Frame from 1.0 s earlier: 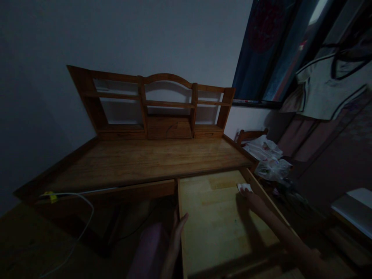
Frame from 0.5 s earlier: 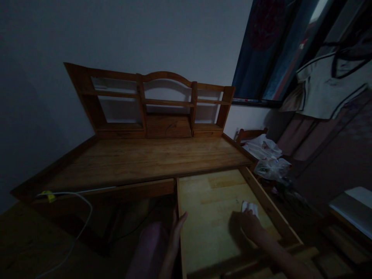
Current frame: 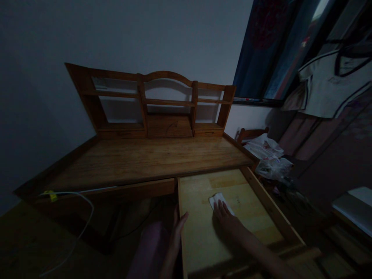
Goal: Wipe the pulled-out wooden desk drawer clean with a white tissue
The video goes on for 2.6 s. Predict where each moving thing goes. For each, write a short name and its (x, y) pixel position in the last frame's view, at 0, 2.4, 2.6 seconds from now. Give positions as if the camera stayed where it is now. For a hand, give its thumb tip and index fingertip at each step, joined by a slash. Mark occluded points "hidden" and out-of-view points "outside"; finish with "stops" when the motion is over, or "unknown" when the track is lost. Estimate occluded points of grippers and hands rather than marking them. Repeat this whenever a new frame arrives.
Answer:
white tissue: (220, 203) (265, 210) (270, 224)
right hand: (228, 220)/(216, 205) (270, 225)/(264, 225) (273, 232)/(269, 233)

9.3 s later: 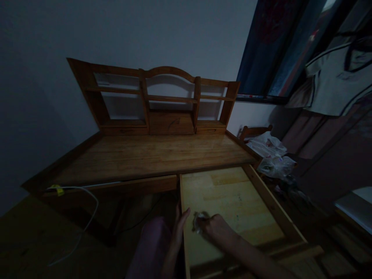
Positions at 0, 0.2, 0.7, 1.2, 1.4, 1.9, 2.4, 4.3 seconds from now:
white tissue: (199, 221) (213, 216) (229, 223) (220, 228) (219, 229) (218, 228) (213, 227) (194, 212)
right hand: (205, 227)/(199, 225) (220, 222)/(213, 216) (236, 229)/(231, 229) (226, 238)/(219, 232) (227, 237)/(219, 228) (224, 228)/(217, 217) (219, 229)/(208, 213) (196, 208)/(192, 206)

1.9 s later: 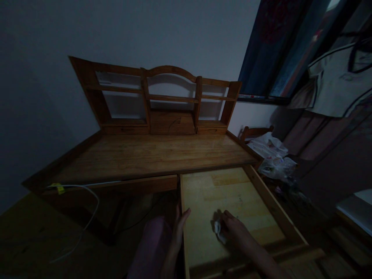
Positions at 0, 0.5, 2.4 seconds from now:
white tissue: (219, 229) (213, 228) (194, 212)
right hand: (224, 229)/(217, 218) (219, 230)/(208, 214) (196, 208)/(192, 207)

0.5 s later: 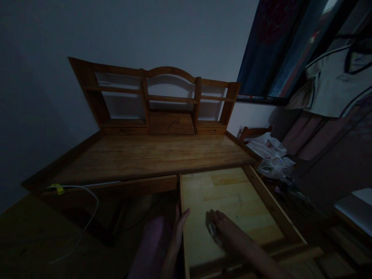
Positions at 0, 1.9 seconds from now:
white tissue: (213, 228) (193, 212)
right hand: (219, 229)/(208, 214) (195, 208)/(192, 207)

